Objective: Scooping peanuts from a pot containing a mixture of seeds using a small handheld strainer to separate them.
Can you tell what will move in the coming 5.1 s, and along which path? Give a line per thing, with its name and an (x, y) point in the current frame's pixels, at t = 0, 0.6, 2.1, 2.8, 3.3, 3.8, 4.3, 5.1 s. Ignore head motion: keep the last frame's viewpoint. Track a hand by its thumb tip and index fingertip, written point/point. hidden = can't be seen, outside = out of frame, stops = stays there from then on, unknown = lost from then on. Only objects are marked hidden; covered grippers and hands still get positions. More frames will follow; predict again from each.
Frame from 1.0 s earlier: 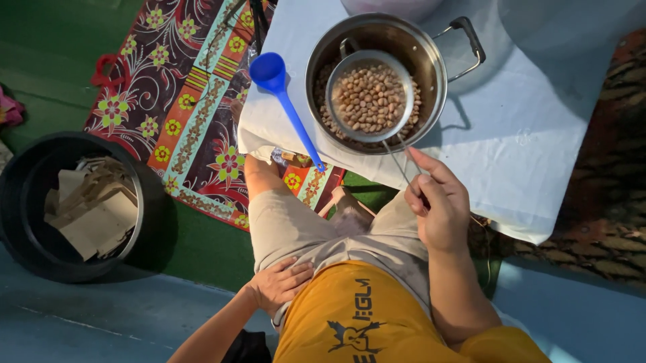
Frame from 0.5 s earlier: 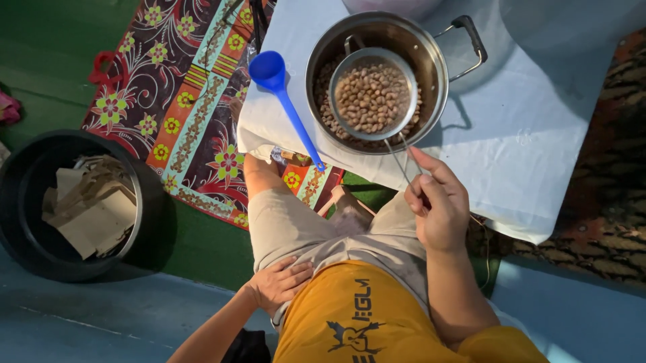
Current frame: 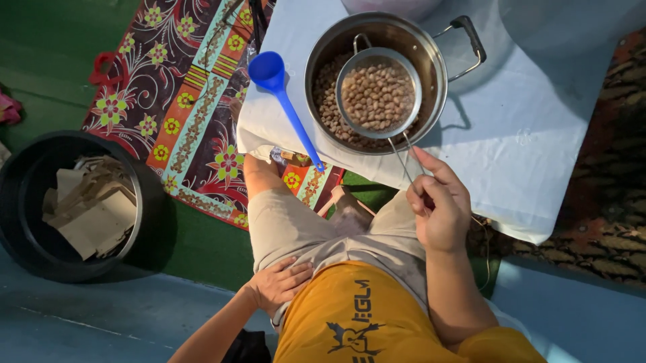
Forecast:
small metal mesh strainer: (378, 95) (366, 106) (371, 98) (374, 96) (371, 99) (363, 104) stops
right hand: (428, 178)/(418, 152) (425, 181)/(414, 155) (425, 176)/(417, 150) (419, 180)/(415, 152) (423, 179)/(416, 152) (418, 182)/(410, 156) (416, 182)/(409, 156) (412, 182)/(406, 154)

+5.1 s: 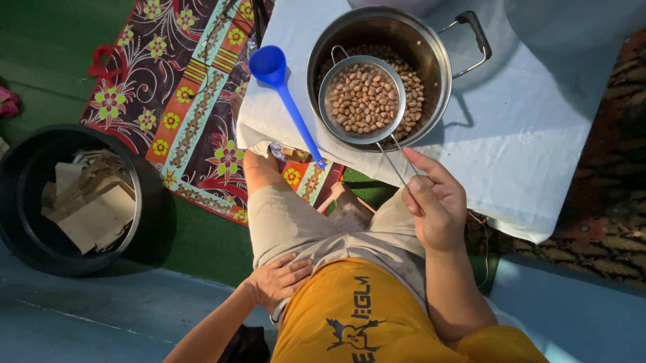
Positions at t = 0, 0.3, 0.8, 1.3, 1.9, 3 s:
small metal mesh strainer: (362, 101) (362, 102) (364, 103) (365, 103) (369, 100) (377, 94)
right hand: (414, 179)/(408, 151) (414, 180)/(408, 152) (415, 180)/(409, 152) (414, 180)/(408, 152) (415, 177)/(411, 149) (475, 181)/(469, 132)

